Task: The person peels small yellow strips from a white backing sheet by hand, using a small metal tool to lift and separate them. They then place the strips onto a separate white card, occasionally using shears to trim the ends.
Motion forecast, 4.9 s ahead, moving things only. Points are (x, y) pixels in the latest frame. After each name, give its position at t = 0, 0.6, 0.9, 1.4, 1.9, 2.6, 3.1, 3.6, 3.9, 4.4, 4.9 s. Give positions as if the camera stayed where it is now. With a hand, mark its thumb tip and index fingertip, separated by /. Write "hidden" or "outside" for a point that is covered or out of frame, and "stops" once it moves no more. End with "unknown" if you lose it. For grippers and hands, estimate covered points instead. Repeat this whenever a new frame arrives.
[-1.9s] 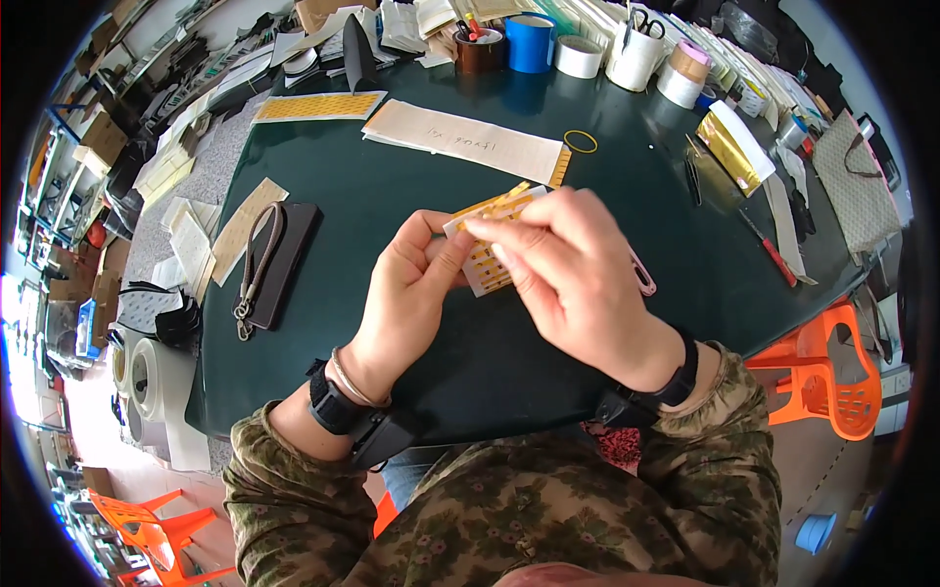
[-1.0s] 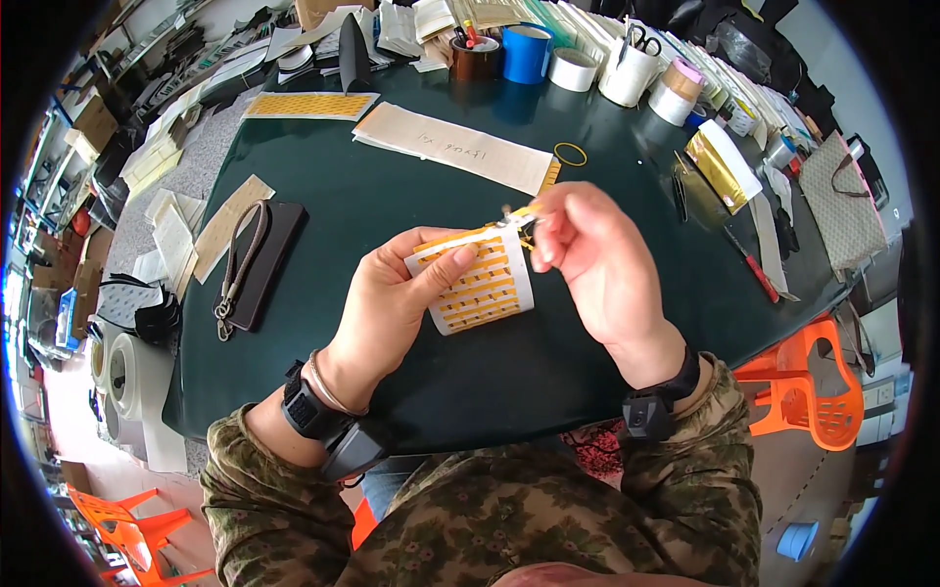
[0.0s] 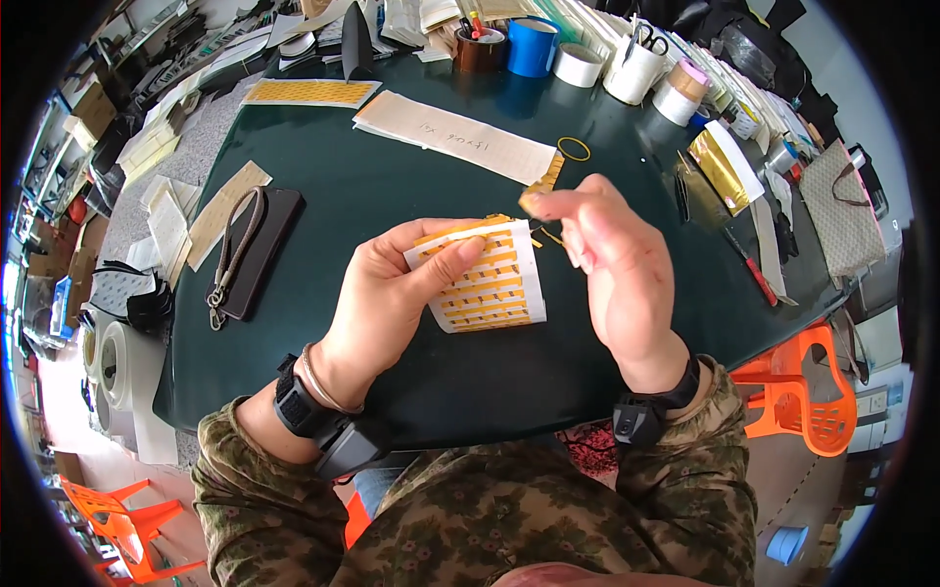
white backing sheet with yellow strips: (483, 279) (496, 319) (492, 308) (501, 309) (498, 304) (497, 302) (499, 301) (494, 296) (494, 294) (505, 300) (486, 297)
clear tape strip with yellow pieces: (535, 194) (476, 195) (488, 197) (516, 189) (519, 173) (543, 168) (545, 170) (553, 168) (556, 161) (558, 158) (564, 155)
thin yellow strip: hidden hidden hidden (499, 264) (499, 258) (504, 248) (506, 244) (506, 236) (511, 238) (518, 239) (522, 246)
left hand: (473, 246)/(485, 233) (490, 294)/(498, 280) (489, 284)/(494, 279) (494, 283)/(508, 271) (487, 271)/(490, 273) (489, 272)/(493, 265) (488, 268)/(500, 257) (475, 253)/(491, 251) (487, 265)/(494, 261) (503, 277)/(501, 273) (495, 271)/(506, 257)
right hand: (549, 254)/(527, 213) (491, 275)/(462, 228) (493, 266)/(479, 238) (507, 251)/(516, 205) (515, 257)/(518, 208) (521, 240)/(541, 185) (525, 237)/(546, 181) (530, 242)/(550, 188) (534, 234)/(555, 173) (540, 233)/(560, 162) (548, 245)/(568, 161)

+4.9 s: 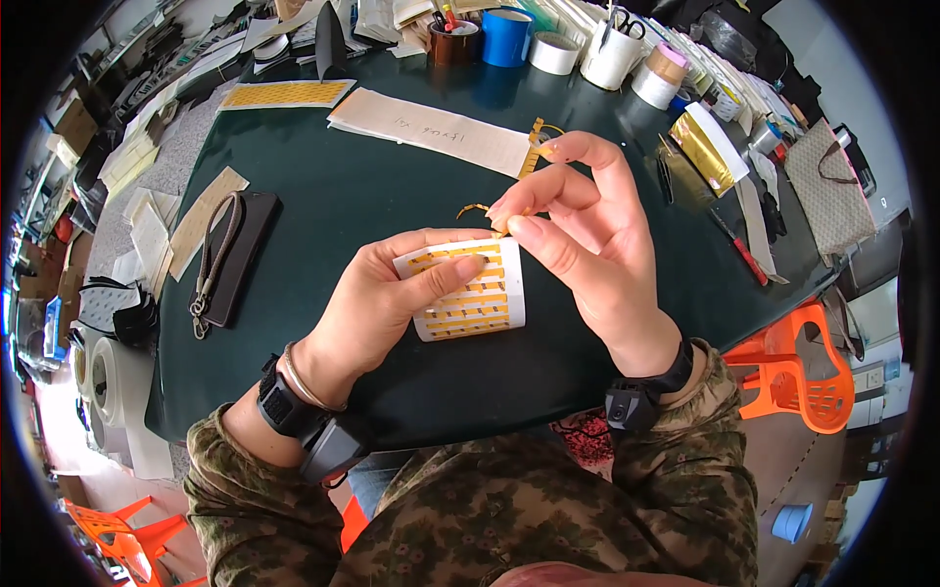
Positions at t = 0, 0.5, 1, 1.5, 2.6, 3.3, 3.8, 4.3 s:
white backing sheet with yellow strips: (466, 289) (465, 287) (451, 291) (450, 279) (441, 282) (453, 292) stops
clear tape strip with yellow pieces: (536, 138) (529, 142) (530, 141) (585, 104) (494, 198) (480, 206) (482, 197) (508, 144)
thin yellow strip: (498, 233) (476, 237) (481, 241) (545, 190) hidden hidden hidden hidden
left hand: (473, 262)/(484, 248) (458, 267)/(466, 258) (457, 256)/(449, 257) (457, 248)/(468, 238) (463, 261)/(463, 254) (471, 271)/(472, 265) (471, 259)/(477, 259) (469, 252)/(477, 251)
right hand: (525, 231)/(542, 144) (511, 246)/(534, 153) (510, 246)/(538, 155) (556, 180)/(578, 117) (487, 251)/(489, 237) (487, 253)/(480, 239) (499, 222)/(482, 207) (494, 232)/(499, 163)

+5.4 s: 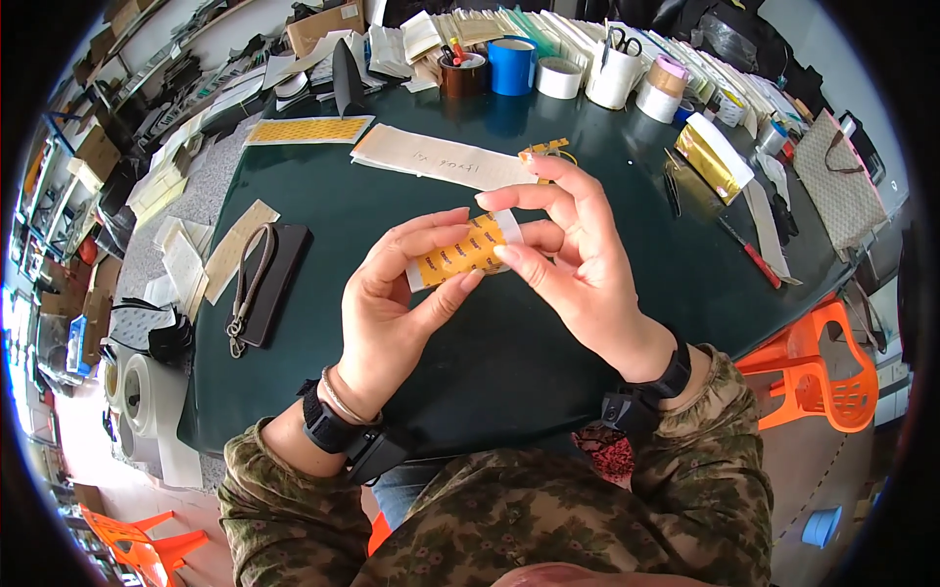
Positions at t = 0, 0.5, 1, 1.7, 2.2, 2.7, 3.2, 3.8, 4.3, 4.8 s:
white backing sheet with yellow strips: (463, 252) (471, 259) (468, 269) (476, 280) (483, 282) (486, 271) (488, 269) (480, 269) (477, 284) (474, 288)
clear tape strip with yellow pieces: (545, 148) (535, 155) (516, 169) (528, 160) (521, 169) (506, 192) (513, 204) (541, 144) (522, 169) (501, 201)
left hand: (475, 287)/(464, 231) (466, 283)/(462, 243) (451, 270)/(453, 249) (444, 260)/(451, 252) (452, 259)/(462, 248) (443, 253)/(454, 242) (454, 250)/(464, 238) (448, 255)/(455, 243) (462, 266)/(469, 251) (458, 258)/(473, 239)
right hand: (512, 255)/(527, 165) (504, 267)/(519, 173) (493, 262)/(498, 185) (501, 251)/(510, 180) (504, 250)/(516, 194) (511, 246)/(497, 207) (558, 207)/(525, 195) (524, 222)/(532, 157) (513, 251)/(521, 186) (518, 256)/(501, 225)

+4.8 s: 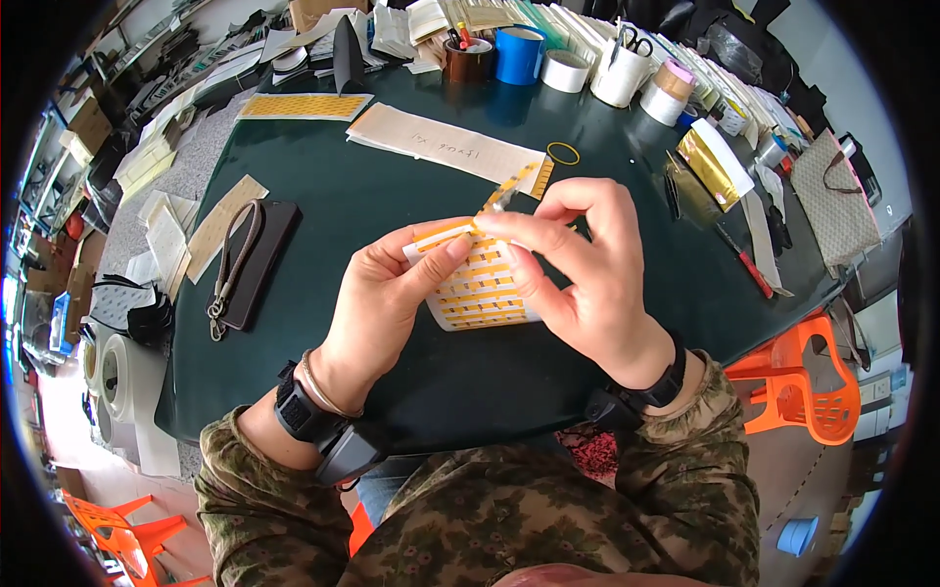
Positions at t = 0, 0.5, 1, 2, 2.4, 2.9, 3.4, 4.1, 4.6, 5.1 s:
white backing sheet with yellow strips: (473, 277) (479, 279) (485, 280) (510, 328) (510, 320) (510, 311) (500, 313) (492, 304) stops
clear tape strip with yellow pieces: (508, 188) (546, 166) (570, 140) (493, 187) (493, 217) (509, 211) (521, 194) (530, 189) (537, 182) (542, 176)
thin yellow strip: hidden (457, 224) (466, 227) hidden hidden (523, 280) (509, 264) (506, 255) stops
left hand: (458, 245)/(473, 226) (459, 245)/(474, 227) (465, 251)/(479, 233) (495, 299)/(506, 299) unknown
right hand: (521, 246)/(507, 213) (577, 204)/(548, 175) (556, 219)/(547, 182) (501, 286)/(491, 212) (507, 268)/(497, 221) (510, 259)/(509, 220) (518, 242)/(520, 202) (521, 242)/(530, 201) (525, 237)/(535, 197) (526, 232)/(538, 195)

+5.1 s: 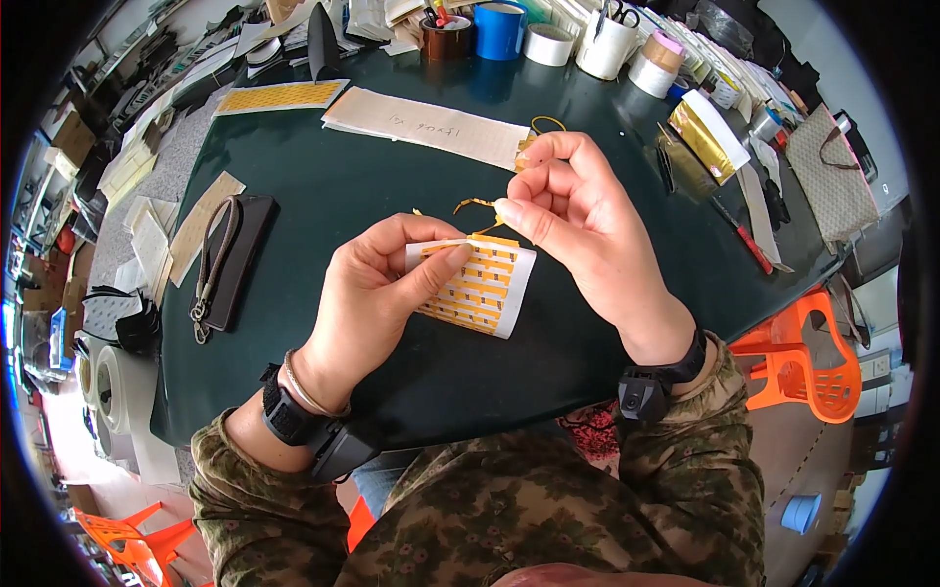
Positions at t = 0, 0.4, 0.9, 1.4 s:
clear tape strip with yellow pieces: (524, 150) (500, 149) (524, 135) (537, 122)
right hand: (510, 210)/(522, 169) (495, 248)/(503, 178) (498, 239)/(512, 165) (528, 198)/(535, 121)

